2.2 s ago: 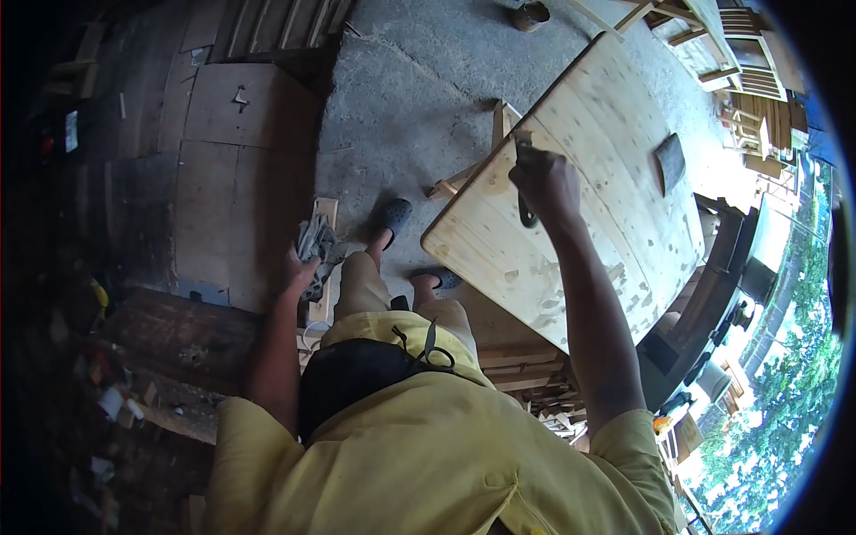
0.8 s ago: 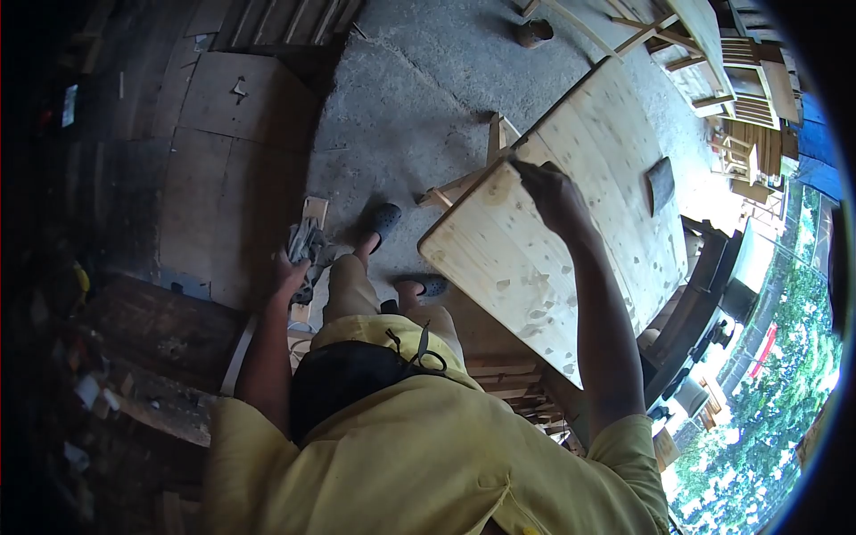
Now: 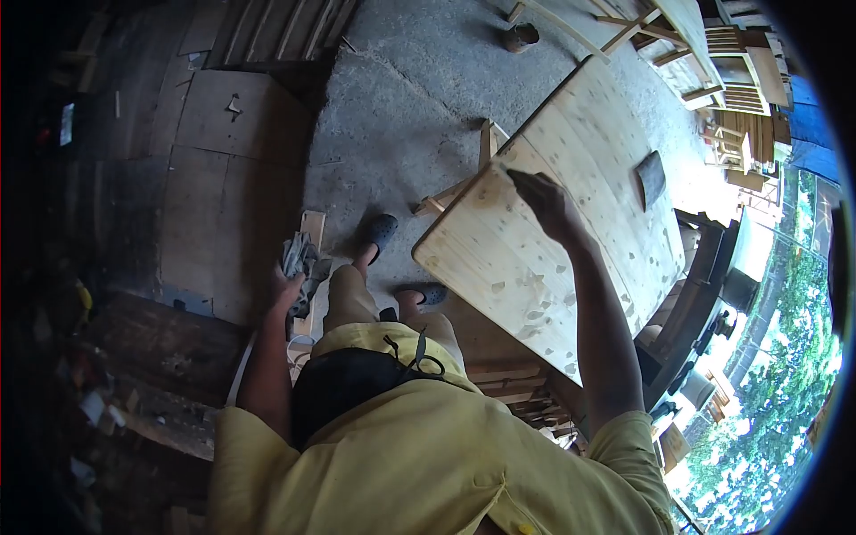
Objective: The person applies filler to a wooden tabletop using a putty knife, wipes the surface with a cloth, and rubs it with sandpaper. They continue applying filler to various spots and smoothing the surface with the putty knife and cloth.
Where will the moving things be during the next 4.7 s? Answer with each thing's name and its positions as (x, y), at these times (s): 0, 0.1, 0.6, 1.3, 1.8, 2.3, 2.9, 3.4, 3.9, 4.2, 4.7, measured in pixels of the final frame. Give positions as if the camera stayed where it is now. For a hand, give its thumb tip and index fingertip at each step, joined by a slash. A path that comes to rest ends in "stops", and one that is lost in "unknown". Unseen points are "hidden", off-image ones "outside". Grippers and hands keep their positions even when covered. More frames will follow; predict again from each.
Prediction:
putty knife with green handle: (522, 182) (534, 167) (515, 216) (555, 256) (556, 167) (549, 164) (558, 184) (567, 227) (576, 245) (581, 256) (589, 275)
crumpled grey cloth: (301, 265) (301, 263) (297, 246) (634, 97) (604, 79) (609, 80) (614, 86) (628, 119) (632, 126) stops
left hand: (301, 272)/(278, 255) (303, 272)/(278, 255) (297, 255)/(278, 233) (624, 106)/(644, 88) (612, 136)/(637, 130) (615, 134)/(638, 129) (614, 132)/(638, 129) (610, 133)/(640, 132) (605, 123)/(632, 120) (610, 137)/(642, 132) (607, 131)/(640, 129)
right hand: (523, 185)/(514, 169) (530, 176)/(525, 160) (517, 220)/(507, 205) (553, 264)/(552, 254) (553, 167)/(559, 168) (549, 161)/(553, 165) (560, 178)/(563, 183) (562, 225)/(569, 226) (660, 236)/(650, 247) (690, 243)/(679, 250) (593, 264)/(593, 270)

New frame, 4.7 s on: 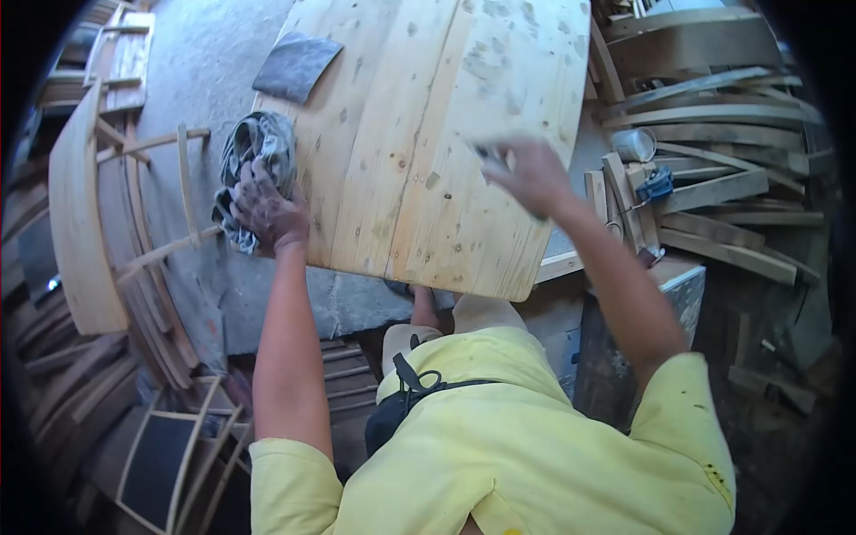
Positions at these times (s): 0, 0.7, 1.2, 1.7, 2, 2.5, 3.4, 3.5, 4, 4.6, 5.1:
putty knife with green handle: (498, 160) (496, 219) (495, 234) (516, 200) (484, 246) (467, 265) (465, 291) (444, 282) (440, 295) (465, 253) (458, 210)
right hand: (484, 166)/(484, 145) (486, 214)/(490, 200) (486, 232)/(489, 217) (501, 202)/(505, 187) (476, 252)/(477, 235) (470, 284)/(467, 262) (454, 295)/(455, 278) (440, 290)/(442, 272) (434, 295)/(433, 278) (445, 246)/(449, 225) (437, 205)/(443, 187)

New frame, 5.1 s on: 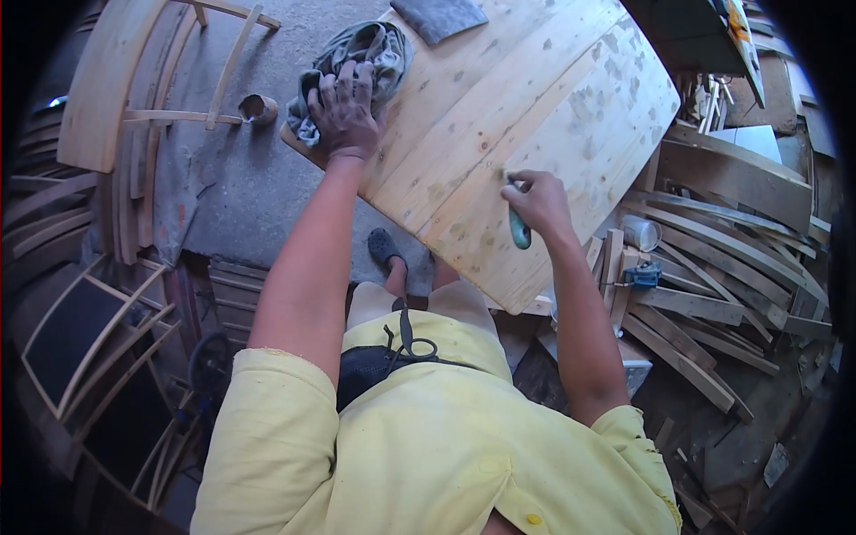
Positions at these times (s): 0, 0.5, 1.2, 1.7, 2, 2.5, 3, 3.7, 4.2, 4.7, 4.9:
putty knife with green handle: (515, 209) (507, 171) (457, 82) (496, 97) (462, 85) (444, 101) (423, 149) (339, 160) (320, 155) (319, 121) (315, 127)
crumpled grey cloth: (354, 64) (355, 64) (357, 62) (350, 56) (233, 61) (242, 193) (247, 182) (243, 193) (240, 189) stops
left hand: (381, 104)/(368, 63) (381, 106)/(370, 63) (380, 107)/(370, 63) (353, 94)/(355, 52) (235, 82)/(217, 69) (236, 192)/(231, 181) (244, 184)/(238, 174) (239, 192)/(234, 183) (236, 190)/(231, 182) stops
right hand: (502, 196)/(509, 184) (502, 178)/(497, 163) (461, 87)/(459, 79) (481, 95)/(480, 89) (453, 82)/(461, 68) (433, 90)/(442, 82) (408, 140)/(420, 130) (335, 172)/(342, 157) (318, 158)/(324, 144) (310, 122)/(318, 108) (311, 124)/(319, 112)

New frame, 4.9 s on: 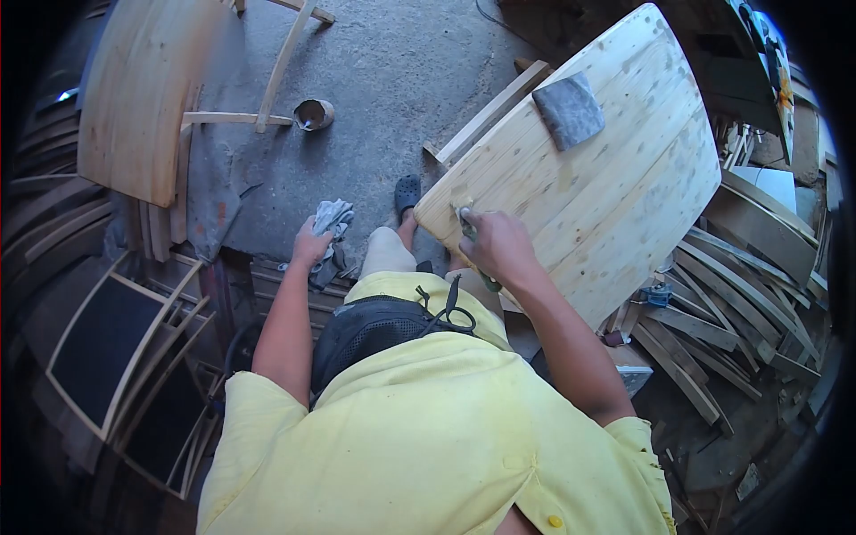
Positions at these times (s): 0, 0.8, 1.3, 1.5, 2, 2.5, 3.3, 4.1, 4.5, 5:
putty knife with green handle: (469, 234) (476, 215) (523, 190) (518, 208) (573, 141) (587, 247) (594, 192) (603, 190) (609, 187) (632, 143)
crumpled grey cloth: (332, 230) (332, 227) (326, 226) (326, 225) (319, 220) (357, 139) (477, 101) stops
grey sandpaper sheet: (568, 111) (568, 111) (568, 111) (568, 111) (576, 115) (602, 217) (659, 251) stops
left hand: (330, 233)/(319, 218) (329, 231)/(320, 217) (326, 232)/(315, 216) (326, 230)/(314, 214) (317, 225)/(311, 210) (355, 149)/(348, 126) (482, 127)/(464, 96) (486, 128)/(469, 96) stops
right hand: (468, 233)/(470, 215) (469, 214)/(472, 196) (512, 188)/(517, 167) (516, 197)/(519, 176) (563, 138)/(587, 114) (579, 251)/(601, 232) (595, 195)/(600, 183) (600, 184)/(600, 172) (609, 168)/(608, 158) (626, 130)/(624, 123)

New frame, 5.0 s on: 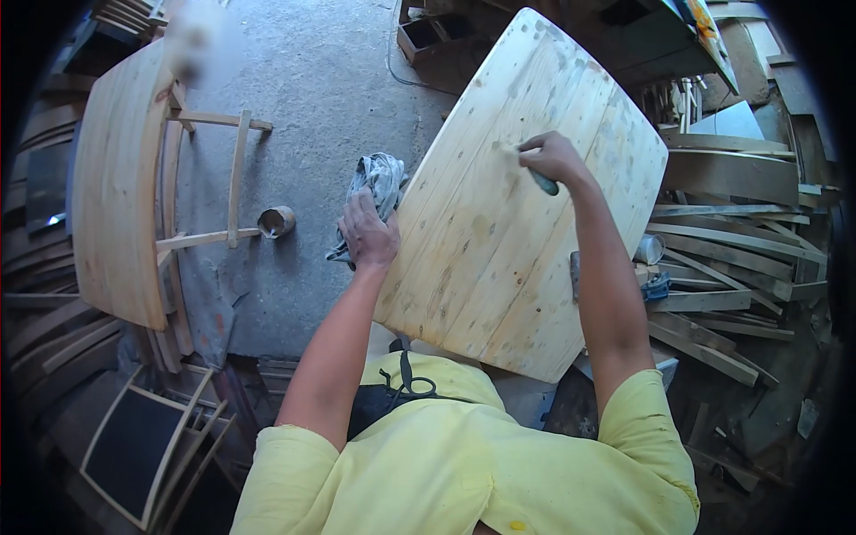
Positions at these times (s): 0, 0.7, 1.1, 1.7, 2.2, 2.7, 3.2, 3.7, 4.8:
putty knife with green handle: (534, 169) (530, 158) (472, 203) (438, 232) (500, 189) (458, 266) (459, 223) (463, 240) (467, 237)
right hand: (521, 159)/(522, 152) (519, 152)/(522, 146) (458, 202)/(453, 186) (427, 222)/(429, 203) (480, 177)/(485, 167) (451, 260)/(453, 242) (461, 240)/(458, 217) (460, 239)/(465, 232) (462, 229)/(464, 212)

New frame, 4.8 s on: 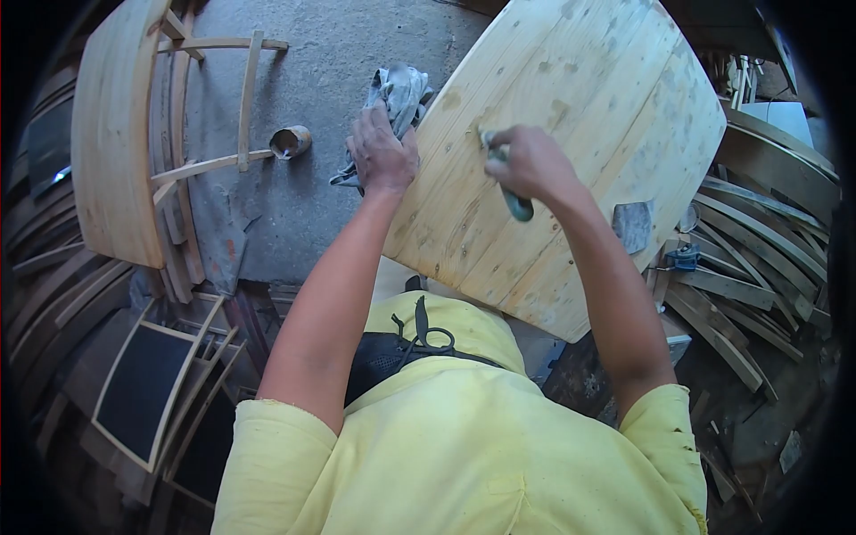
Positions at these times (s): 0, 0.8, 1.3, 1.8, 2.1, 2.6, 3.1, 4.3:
putty knife with green handle: (502, 169) (577, 66) (578, 53) (572, 72) (573, 49) (580, 35) (489, 175) (443, 251)
crumpled grey cloth: (395, 104) (391, 104) (392, 102) (391, 102) (391, 103) (390, 103) (390, 104) (240, 117)
left hand: (410, 128)/(380, 103) (408, 129)/(379, 103) (406, 128)/(379, 104) (408, 130)/(380, 104) (408, 131)/(379, 104) (410, 130)/(381, 103) (410, 130)/(380, 103) (232, 117)/(239, 101)
right hand: (497, 159)/(500, 138) (559, 55)/(561, 45) (563, 41)/(570, 40) (559, 52)/(565, 49) (560, 36)/(565, 36) (560, 23)/(569, 31) (473, 168)/(484, 154) (434, 243)/(452, 220)

